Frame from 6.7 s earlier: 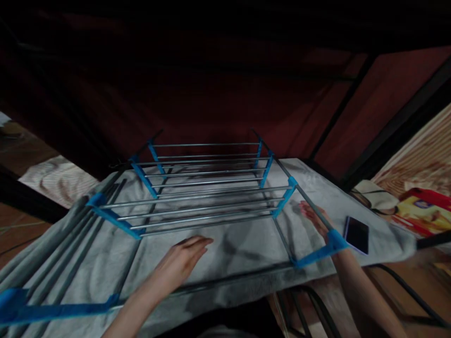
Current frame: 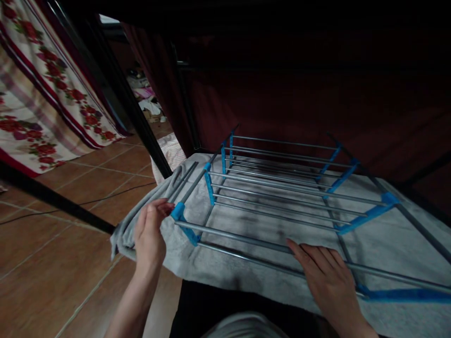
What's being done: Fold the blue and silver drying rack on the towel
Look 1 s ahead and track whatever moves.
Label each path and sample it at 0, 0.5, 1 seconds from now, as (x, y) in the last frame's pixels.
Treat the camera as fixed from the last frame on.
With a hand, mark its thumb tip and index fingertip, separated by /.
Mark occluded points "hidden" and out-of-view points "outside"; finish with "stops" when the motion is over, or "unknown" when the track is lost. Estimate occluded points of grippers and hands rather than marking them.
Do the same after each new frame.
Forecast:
left hand: (157, 209)/(169, 203) (169, 198)/(185, 197) (166, 199)/(185, 197)

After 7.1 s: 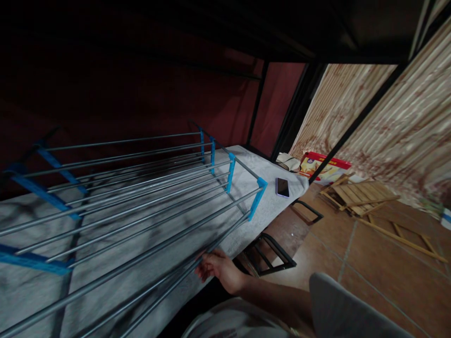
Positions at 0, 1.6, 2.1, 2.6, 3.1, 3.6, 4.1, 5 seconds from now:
blue and silver rack: (151, 202) (151, 202) (151, 202) (151, 202) (158, 210) stops
silver metal rod: (187, 273) (190, 260) (172, 277) (180, 269) (175, 274) (170, 278) stops
right hand: (204, 255)/(198, 263) (212, 241)/(207, 256) (189, 272)/(171, 272) (194, 263)/(174, 268) (149, 297)/(136, 293) outside outside outside

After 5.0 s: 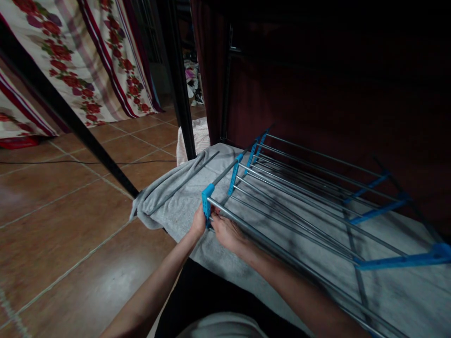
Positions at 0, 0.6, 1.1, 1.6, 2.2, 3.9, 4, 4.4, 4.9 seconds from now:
silver metal rod: (271, 265) (271, 266) (272, 266) (280, 266) (294, 271) (272, 272) (273, 272) (274, 272) (271, 268)
right hand: (212, 224)/(209, 213) (210, 226)/(208, 220) (211, 227)/(214, 214) (323, 318)/(318, 304) outside/(393, 332) outside unknown

